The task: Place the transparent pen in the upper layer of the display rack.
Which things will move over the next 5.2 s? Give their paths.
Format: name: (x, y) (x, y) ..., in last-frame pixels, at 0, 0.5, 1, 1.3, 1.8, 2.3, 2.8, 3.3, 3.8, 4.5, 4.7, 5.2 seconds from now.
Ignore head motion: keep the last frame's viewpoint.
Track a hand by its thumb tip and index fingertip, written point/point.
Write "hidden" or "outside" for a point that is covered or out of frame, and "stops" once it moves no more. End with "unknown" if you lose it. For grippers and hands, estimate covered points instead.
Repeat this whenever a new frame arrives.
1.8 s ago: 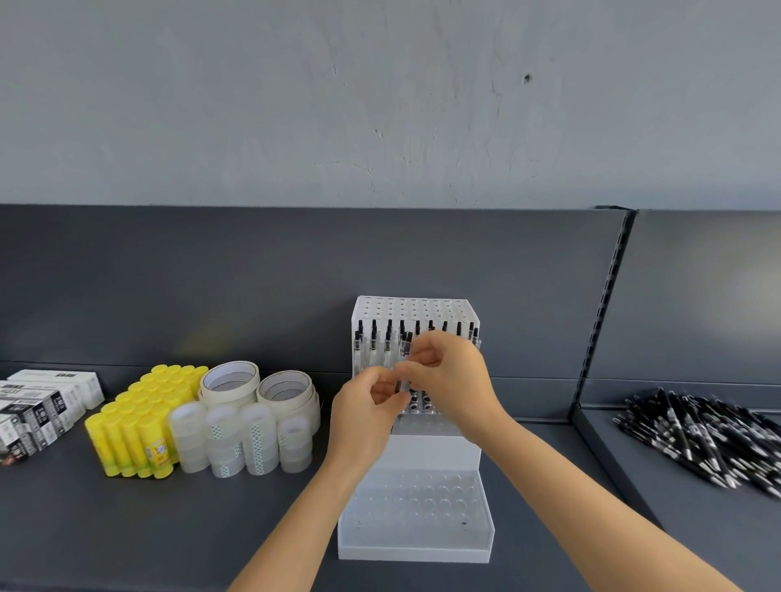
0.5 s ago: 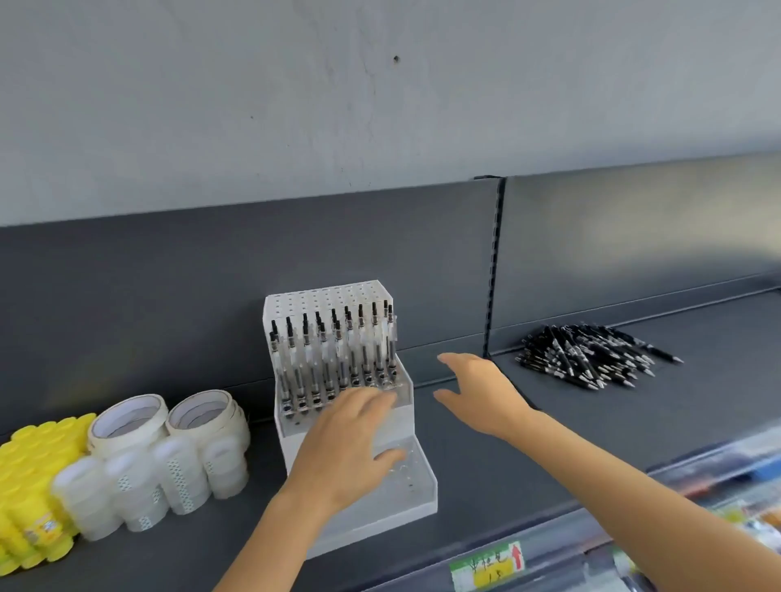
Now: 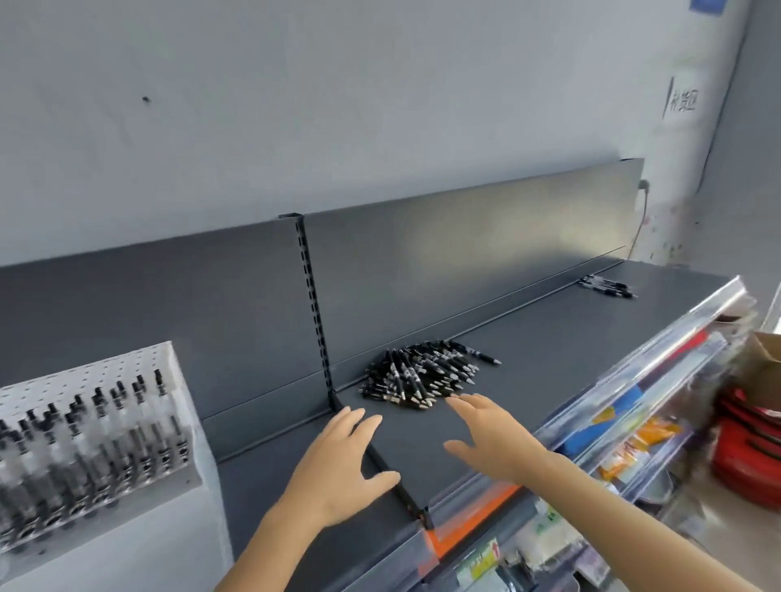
bunch of transparent pens: (610, 284) (610, 284) (610, 284) (610, 284) (610, 284) (616, 284) (635, 278) (620, 281) (582, 303) (471, 402) (411, 428) (257, 407)
small bunch of transparent pens: (598, 288) (598, 288) (598, 288) (598, 288) (598, 288) (598, 288) (598, 282) (586, 282) (549, 305) (459, 424) (398, 460) (187, 485)
left hand: (400, 463)/(382, 401) (569, 394)/(539, 355) (585, 339)/(559, 315) (591, 318)/(568, 300) (616, 292)/(592, 283) (615, 286)/(593, 281) (607, 295)/(591, 287) (585, 284)/(586, 290) (551, 312)/(558, 316) (473, 418)/(476, 427) (428, 442)/(422, 462) (229, 488)/(225, 493)
right hand: (443, 438)/(446, 391) (609, 387)/(602, 355) (619, 332)/(612, 313) (618, 308)/(611, 296) (623, 277)/(619, 276) (614, 284)/(620, 276) (629, 277)/(633, 273) (607, 272)/(615, 276) (566, 295)/(576, 298) (458, 385)/(454, 406) (391, 414)/(395, 429) (227, 419)/(246, 409)

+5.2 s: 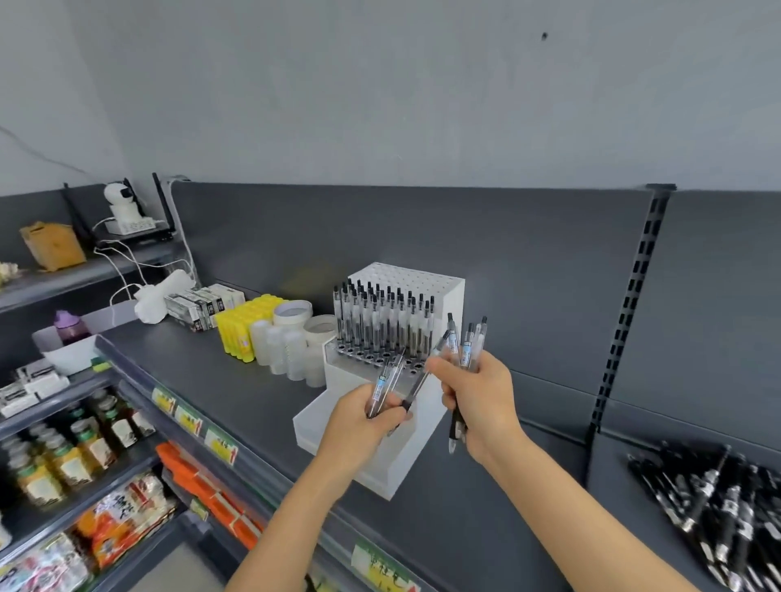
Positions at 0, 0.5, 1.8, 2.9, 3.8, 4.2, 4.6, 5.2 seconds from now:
bunch of transparent pens: (461, 372) (421, 300) (420, 284) (412, 306) (427, 308) (449, 331) (424, 343) (459, 334)
small bunch of transparent pens: (384, 386) (352, 340) (351, 325) (373, 353) hidden hidden hidden hidden
transparent pen: hidden hidden hidden hidden hidden hidden (403, 319) (377, 310)
left hand: (404, 413)/(399, 413) (361, 351)/(356, 366) (360, 331)/(364, 342) (378, 334)/(396, 339) (357, 317)/(361, 316) (363, 316)/(369, 317) (399, 297)/(399, 305) (366, 277)/(373, 277)
right hand: (429, 363)/(445, 367) (394, 298)/(401, 304) (397, 290)/(405, 294) (387, 314)/(398, 316) (406, 313)/(425, 325) (439, 304)/(440, 323) (394, 331)/(406, 342) (452, 307)/(447, 328)

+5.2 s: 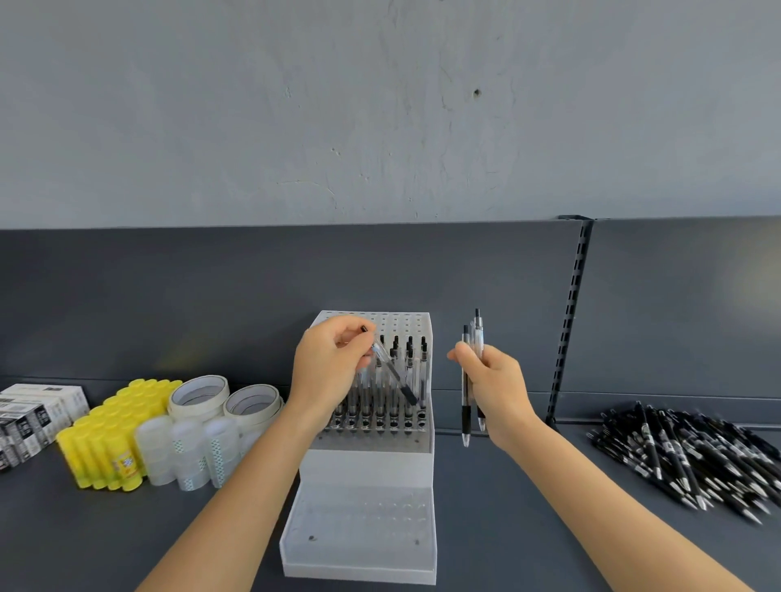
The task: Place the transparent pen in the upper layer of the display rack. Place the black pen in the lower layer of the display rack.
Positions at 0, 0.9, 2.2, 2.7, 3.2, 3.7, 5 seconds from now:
bunch of transparent pens: (472, 372) (437, 359) (344, 369) (319, 391) (320, 398) hidden hidden
transparent pen: (392, 369) (367, 371) hidden hidden hidden hidden hidden
left hand: (366, 333)/(378, 331) (355, 336)/(359, 321) (299, 364)/(297, 362) (293, 400)/(285, 383) (301, 443)/(293, 416) (427, 477)/(428, 446) (669, 447)/(652, 430)
right hand: (459, 346)/(455, 369) (414, 378)/(436, 388) (347, 362)/(342, 371) (319, 381)/(318, 384) (328, 388)/(325, 401) (462, 428)/(457, 420) (772, 461)/outside

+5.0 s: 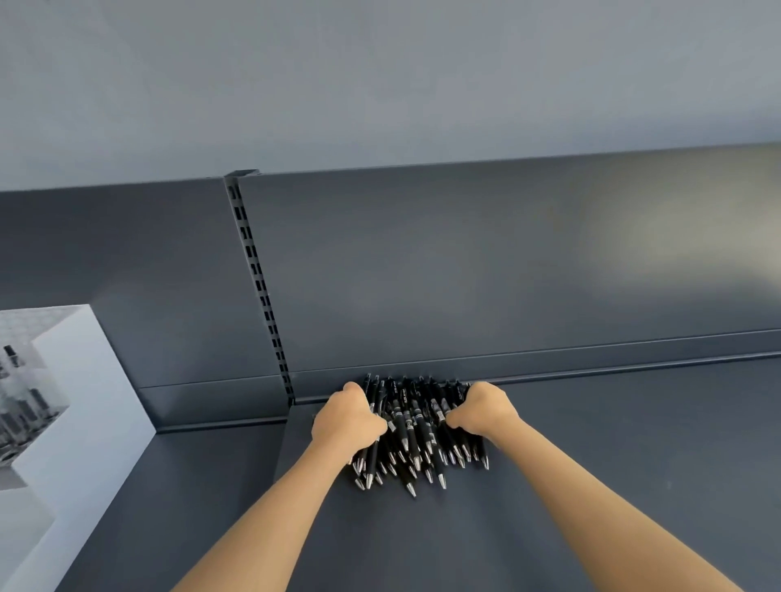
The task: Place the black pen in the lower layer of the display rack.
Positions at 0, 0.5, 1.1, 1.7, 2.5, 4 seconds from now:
bunch of black pens: (469, 421) (474, 417) (452, 390) (340, 424) outside outside
bunch of black pens: (365, 427) (368, 421) (347, 391) (257, 427) outside outside
left hand: (367, 423)/(357, 407) (368, 423)/(355, 404) (348, 394)/(351, 393) (289, 408)/(292, 414) outside outside
right hand: (462, 423)/(474, 413) (465, 420)/(484, 415) (427, 388)/(437, 392) (310, 415)/(310, 429) outside outside

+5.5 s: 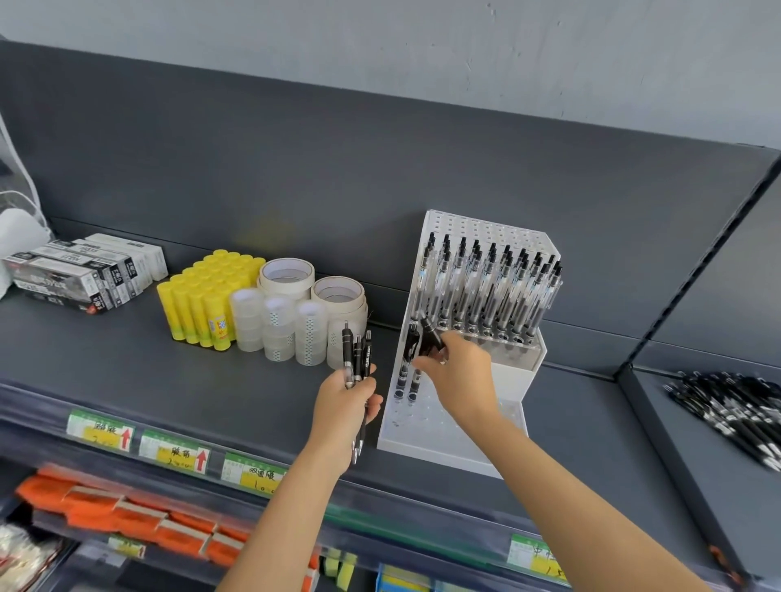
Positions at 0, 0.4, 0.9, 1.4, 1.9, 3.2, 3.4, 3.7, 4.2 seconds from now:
bunch of black pens: (427, 344) (464, 329) (457, 351) (439, 366) stops
bunch of black pens: (356, 385) (362, 383) (360, 385) (359, 389) (363, 386) (387, 370) (387, 376) (427, 384) (415, 355)
black pen: hidden hidden hidden hidden hidden hidden hidden (438, 403) (486, 348)
left hand: (367, 382)/(372, 375) (374, 380)/(373, 384) (373, 381)/(373, 382) (375, 386)/(372, 389) (384, 387)/(383, 384) (396, 384)/(399, 391) (401, 382)/(405, 378) (435, 388)/(449, 380) (432, 360)/(412, 390)
right hand: (417, 354)/(435, 363) (454, 340)/(455, 360) (435, 348)/(462, 361) (413, 368)/(444, 377) (423, 374)/(450, 376) (461, 348)/(461, 334) (463, 350)/(465, 339) (458, 357)/(456, 352) (498, 321)/(494, 319)

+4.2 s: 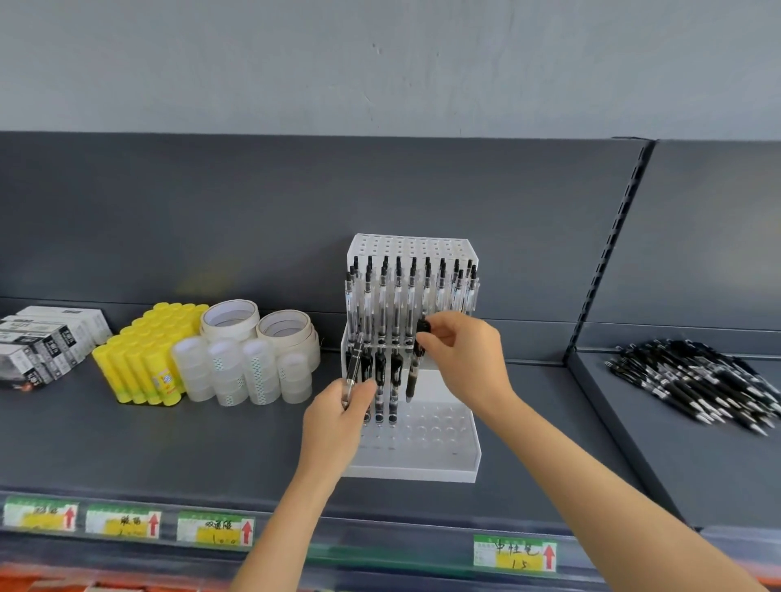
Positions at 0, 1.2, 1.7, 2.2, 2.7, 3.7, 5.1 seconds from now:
bunch of black pens: (353, 376) (442, 363) (424, 376) (424, 382) (424, 382) hidden hidden
black pen: (417, 358) (409, 381) (409, 381) (409, 381) (409, 381) hidden hidden
bunch of black pens: hidden hidden hidden hidden hidden (778, 388) (765, 352)
left hand: (369, 379)/(354, 411) (405, 408)/(404, 384) (400, 426)/(393, 386) (443, 437)/(438, 391) (614, 422)/(596, 382) (677, 378)/(613, 344) (671, 355)/(664, 359)
right hand: (424, 330)/(421, 329) (448, 339)/(456, 329) (429, 355)/(431, 352) (470, 385)/(477, 374) (635, 405)/(633, 389) (779, 376)/outside (739, 340)/(747, 340)

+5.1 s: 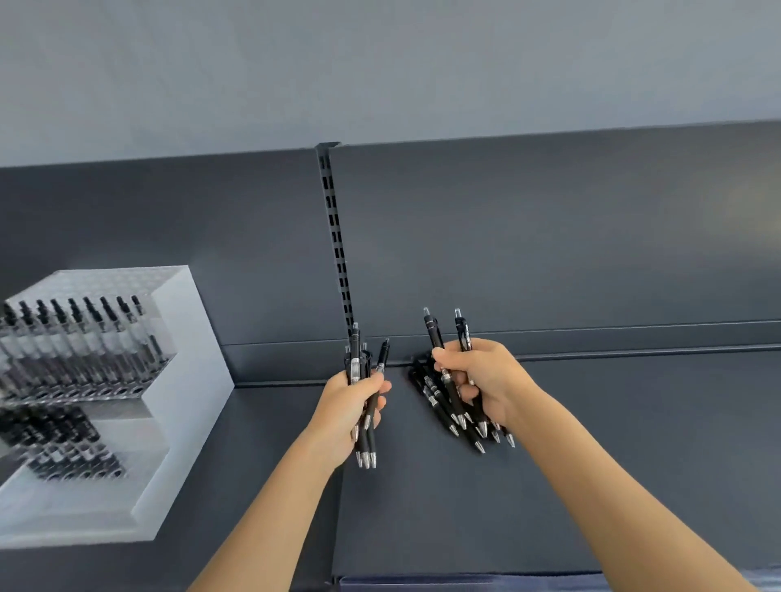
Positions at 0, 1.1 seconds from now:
bunch of black pens: (364, 397) (15, 524)
bunch of black pens: (456, 369) (115, 409)
left hand: (383, 377)/(382, 380) (46, 497)/(59, 493)
right hand: (434, 357)/(441, 357) (97, 410)/(117, 431)

